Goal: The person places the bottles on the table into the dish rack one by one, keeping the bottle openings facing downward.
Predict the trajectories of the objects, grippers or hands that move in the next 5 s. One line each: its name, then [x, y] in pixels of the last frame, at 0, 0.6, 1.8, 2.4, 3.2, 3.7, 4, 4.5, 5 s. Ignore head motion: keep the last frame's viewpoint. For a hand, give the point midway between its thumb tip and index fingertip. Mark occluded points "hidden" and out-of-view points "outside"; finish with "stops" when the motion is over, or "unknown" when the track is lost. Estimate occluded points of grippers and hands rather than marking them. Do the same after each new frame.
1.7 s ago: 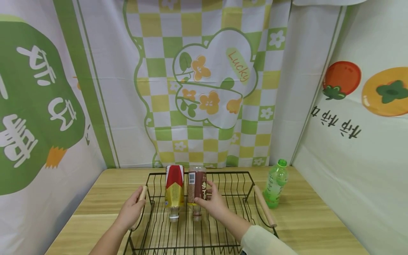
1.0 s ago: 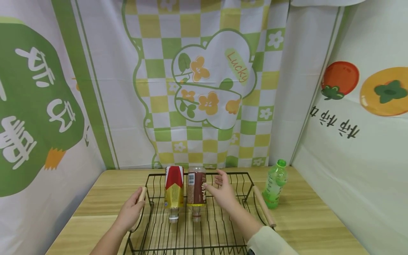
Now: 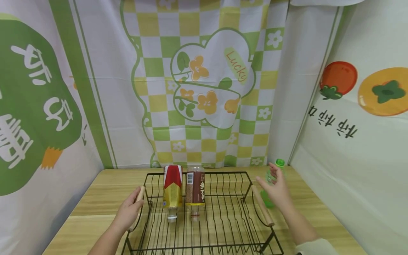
green plastic tea bottle: [273, 185] [273, 185] [274, 184] [275, 181] [264, 172] [251, 167] [241, 170] [226, 181] [218, 187]
right hand: [266, 168] [281, 171] [279, 172] [280, 168] [265, 161] [250, 162] [240, 166] [225, 176] [216, 183]

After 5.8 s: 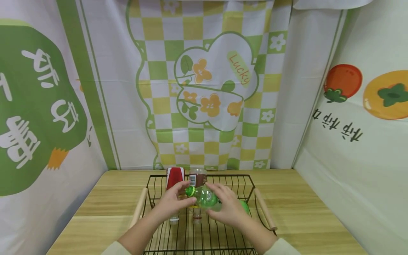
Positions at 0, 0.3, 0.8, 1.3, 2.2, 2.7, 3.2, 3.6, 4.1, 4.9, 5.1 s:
green plastic tea bottle: [215, 200] [215, 202] [214, 205] [213, 197] [204, 174] [207, 173] [208, 173] [207, 174] [209, 174] [223, 176] [224, 179]
left hand: [197, 188] [202, 192] [204, 198] [200, 191] [190, 178] [197, 183] [200, 187] [201, 189] [198, 185] [160, 183] [153, 187]
right hand: [209, 196] [207, 199] [205, 202] [208, 194] [214, 187] [216, 183] [214, 181] [211, 181] [214, 179] [228, 181] [229, 183]

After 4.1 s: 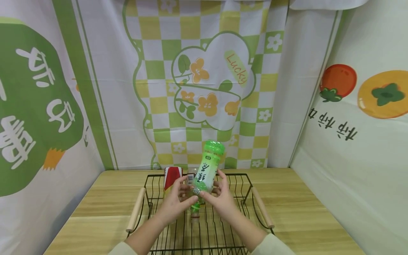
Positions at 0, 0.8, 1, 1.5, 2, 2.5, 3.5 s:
green plastic tea bottle: [207, 174] [221, 175] [222, 178] [223, 183] stops
left hand: [196, 184] [158, 182] [151, 186] [146, 193] unknown
right hand: [212, 179] [225, 180] [227, 182] [228, 186] stops

